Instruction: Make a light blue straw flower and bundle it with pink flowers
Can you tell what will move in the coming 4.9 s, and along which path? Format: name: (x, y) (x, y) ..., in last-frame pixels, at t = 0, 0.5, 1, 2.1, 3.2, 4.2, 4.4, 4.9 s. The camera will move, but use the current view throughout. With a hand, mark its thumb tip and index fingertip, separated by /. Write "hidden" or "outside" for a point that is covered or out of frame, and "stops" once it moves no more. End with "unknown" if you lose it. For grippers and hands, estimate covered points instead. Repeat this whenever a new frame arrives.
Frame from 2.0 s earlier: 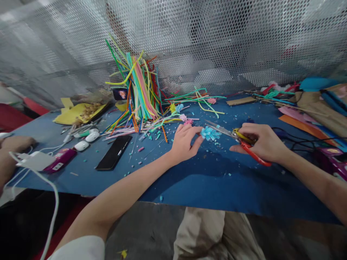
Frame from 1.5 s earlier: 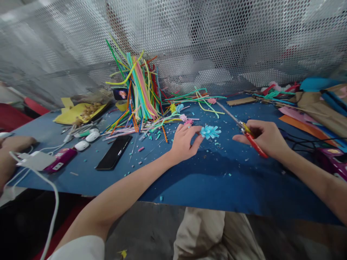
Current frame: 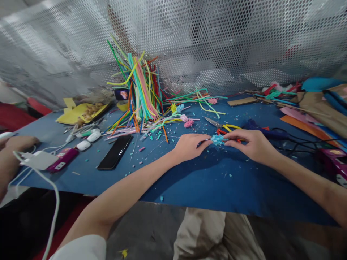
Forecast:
right hand: (227, 144)/(223, 140) (228, 142)/(225, 140) (229, 139)/(232, 140) (229, 142)/(228, 142) (228, 140)/(229, 142) (229, 141)/(230, 140) (230, 142)/(228, 136) (228, 144)/(227, 135)

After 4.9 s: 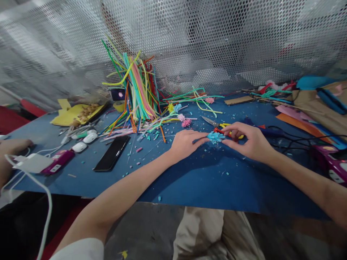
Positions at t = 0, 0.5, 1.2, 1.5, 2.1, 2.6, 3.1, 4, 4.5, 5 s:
right hand: (225, 142)/(224, 134) (224, 144)/(223, 141) (226, 141)/(223, 141) (227, 140)/(223, 142) (225, 141)/(223, 133) (226, 142)/(221, 138) (226, 145)/(221, 146) (229, 139)/(222, 137) (226, 141)/(222, 140) (227, 141)/(223, 141)

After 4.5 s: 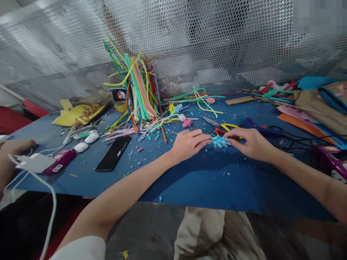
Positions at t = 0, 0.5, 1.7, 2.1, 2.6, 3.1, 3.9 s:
light blue pipe cleaner flower: (219, 142) (220, 142) (219, 143) (218, 138) (216, 137) (217, 137) (211, 126)
left hand: (210, 142)/(210, 138) (210, 142)/(211, 138) (210, 143)/(211, 138) (209, 139)/(209, 136) (209, 139)/(208, 136) (209, 141)/(209, 136) (202, 131)/(203, 129)
right hand: (227, 141)/(223, 140) (228, 141)/(224, 141) (227, 142)/(223, 141) (228, 139)/(224, 136) (226, 140)/(227, 139) (227, 138)/(227, 140) (233, 130)/(232, 133)

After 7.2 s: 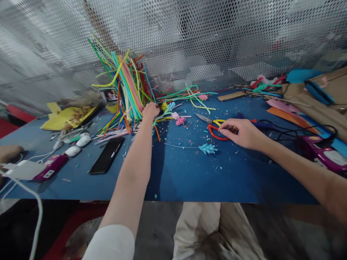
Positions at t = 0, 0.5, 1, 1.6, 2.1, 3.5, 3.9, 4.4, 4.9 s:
scissors with red and yellow handles: (214, 124) (214, 124) (214, 124) (214, 124) (214, 124) (214, 124) (214, 124) (214, 125) (222, 126)
long light blue pipe cleaner: (148, 82) (148, 83) (145, 82) (144, 75) (239, 100) (198, 130) (180, 135) (179, 134) (171, 127)
right hand: (221, 132)/(220, 133) (222, 132)/(221, 133) (222, 132)/(220, 133) (222, 130)/(221, 131) (226, 124)/(221, 113) (218, 127)/(221, 124) (221, 125)/(219, 118) (223, 134)/(222, 129) (229, 135)/(235, 134)

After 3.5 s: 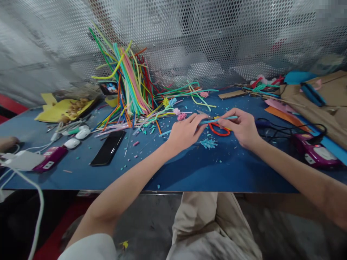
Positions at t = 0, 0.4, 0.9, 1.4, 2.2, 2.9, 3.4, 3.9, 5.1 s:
scissors with red and yellow handles: (214, 121) (214, 121) (214, 122) (221, 123) (219, 131) (216, 132) (216, 132) (222, 120) (216, 124)
long light blue pipe cleaner: (202, 123) (183, 128) (182, 128) (175, 121) (173, 119) (173, 122) (171, 123) (165, 131) (164, 131)
short light blue pipe cleaner piece: hidden hidden hidden hidden hidden hidden (202, 112) hidden (206, 104)
left hand: (206, 126)/(206, 118) (205, 129)/(204, 128) (201, 126)/(199, 126) (195, 120)/(195, 121) (191, 117)/(194, 120) (194, 121)/(197, 126) (194, 121)/(196, 129) (194, 126)/(194, 126) (202, 104)/(203, 103)
right hand: (218, 122)/(222, 120) (221, 121)/(220, 115) (222, 131)/(221, 126) (228, 131)/(233, 130) (210, 140)/(221, 134) (213, 138)/(225, 139) (214, 140)/(226, 140) (219, 126)/(231, 131) (220, 122)/(219, 114)

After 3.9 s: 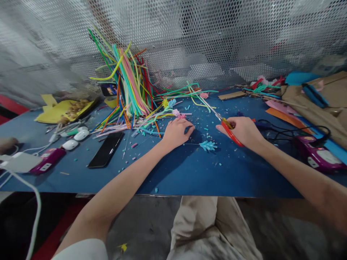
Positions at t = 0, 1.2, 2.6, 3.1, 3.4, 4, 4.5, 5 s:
scissors with red and yellow handles: (222, 121) (216, 126) stops
short light blue pipe cleaner piece: hidden (205, 105) (208, 121) (211, 129) (212, 132) (215, 129) (212, 133) (210, 126)
left hand: (194, 128)/(193, 128) (202, 106)/(203, 104) (200, 125)/(199, 117) (208, 131)/(208, 128) (208, 133)/(209, 132) (206, 150)/(202, 144) (211, 141)/(209, 133) (207, 129)/(208, 128)
right hand: (218, 128)/(231, 133) (220, 124)/(218, 116) (217, 126)/(218, 128) (215, 132)/(213, 132) (218, 133)/(215, 135) (224, 131)/(217, 131) (220, 134)/(216, 134) (219, 129)/(219, 122)

